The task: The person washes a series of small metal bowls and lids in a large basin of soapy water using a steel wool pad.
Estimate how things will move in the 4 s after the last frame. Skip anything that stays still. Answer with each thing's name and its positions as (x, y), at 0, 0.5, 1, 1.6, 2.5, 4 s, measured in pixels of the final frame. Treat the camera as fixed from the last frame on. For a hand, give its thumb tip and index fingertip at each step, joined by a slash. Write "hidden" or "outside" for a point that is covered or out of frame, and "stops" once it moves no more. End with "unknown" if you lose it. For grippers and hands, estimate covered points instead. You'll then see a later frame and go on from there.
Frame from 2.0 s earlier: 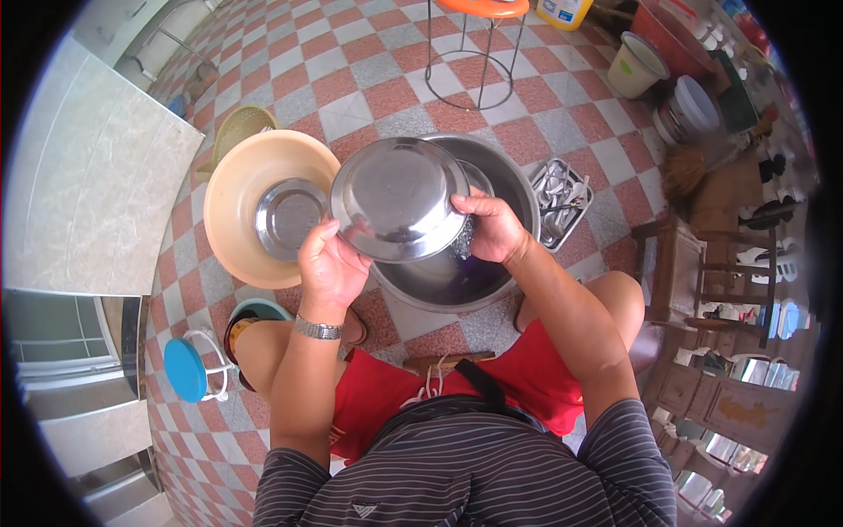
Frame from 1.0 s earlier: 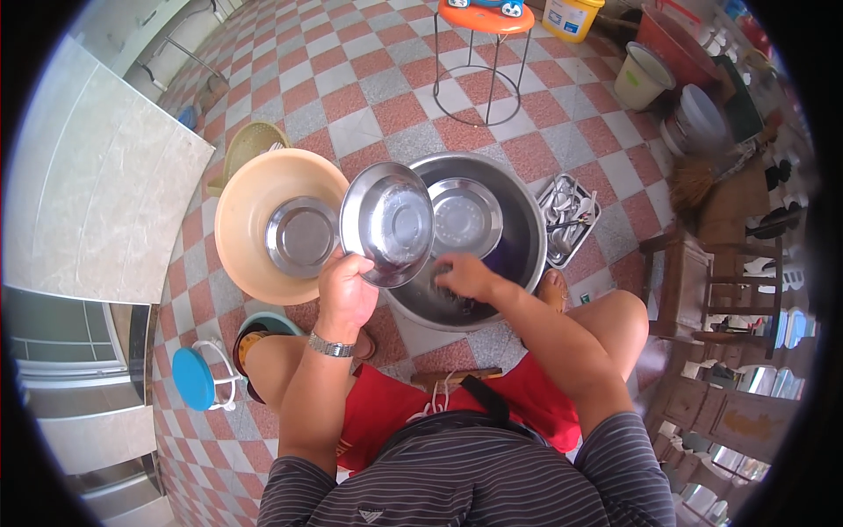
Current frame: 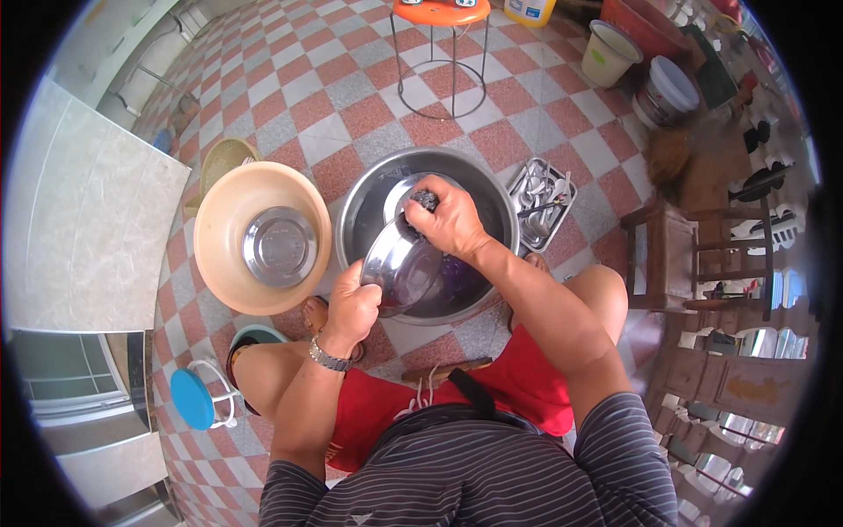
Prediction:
shallow stainless steel bowl: (402, 261) (394, 277) (402, 268) (402, 264) (397, 241) (389, 248)
steel wool pad: (424, 203) (394, 241) (417, 206) (430, 204) (389, 253) (414, 206)
right hand: (406, 207)/(413, 197) (378, 244)/(386, 228) (400, 209)/(408, 199) (416, 190)/(418, 193) (368, 266)/(368, 257) (409, 215)/(408, 191)

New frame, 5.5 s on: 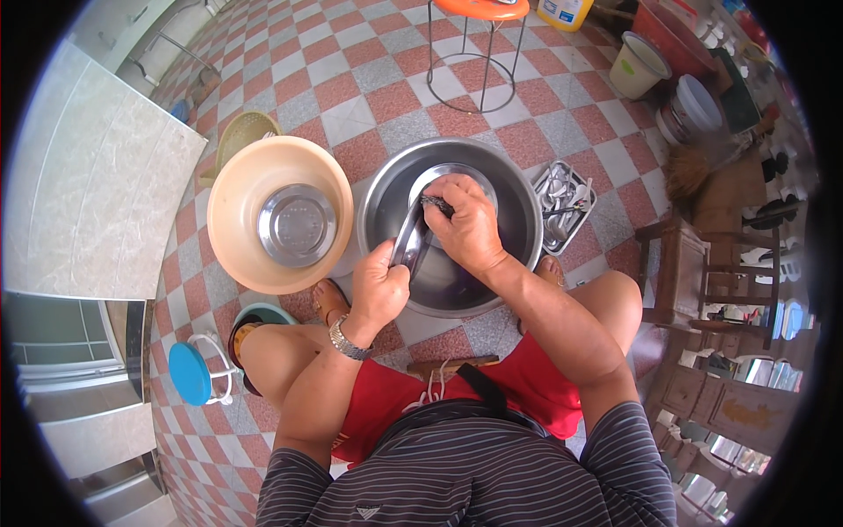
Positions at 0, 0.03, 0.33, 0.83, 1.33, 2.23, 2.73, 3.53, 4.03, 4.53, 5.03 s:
shallow stainless steel bowl: (412, 240) (412, 240) (414, 237) (412, 237) (412, 240) (414, 243) (414, 246) (413, 244) (401, 226) (406, 220) (407, 221)
steel wool pad: (439, 206) (438, 206) (441, 199) (436, 200) (435, 204) (433, 209) (432, 204) (434, 204) (455, 213) (465, 184) (451, 190)
left hand: (397, 266)/(412, 244) (397, 266)/(412, 245) (395, 266)/(411, 244) (394, 265)/(409, 243) (400, 268)/(414, 246) (401, 268)/(415, 252) (399, 270)/(411, 251) (396, 272)/(411, 252) (376, 265)/(385, 234) (375, 264)/(382, 241) (383, 263)/(401, 242)
right hand: (432, 208)/(431, 194) (432, 208)/(430, 195) (434, 202)/(439, 183) (425, 205)/(436, 186) (424, 206)/(427, 191) (429, 207)/(427, 194) (426, 206)/(421, 196) (429, 205)/(423, 196) (455, 190)/(450, 186) (455, 181)/(455, 169) (443, 188)/(444, 175)

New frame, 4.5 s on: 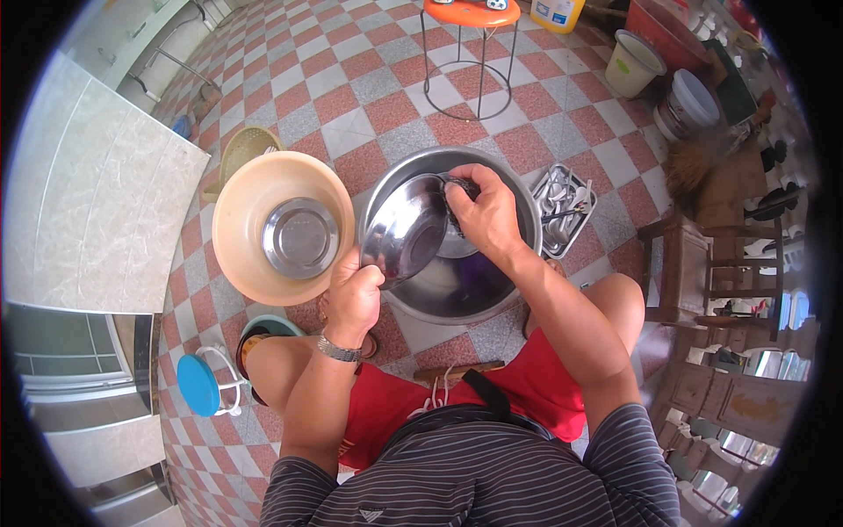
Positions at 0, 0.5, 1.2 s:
steel wool pad: (462, 192) (448, 199) (446, 205)
left hand: (377, 274)/(383, 250) (384, 273)/(401, 251) (386, 276)/(402, 248)
right hand: (452, 190)/(452, 178) (440, 197)/(441, 185) (436, 202)/(432, 189)

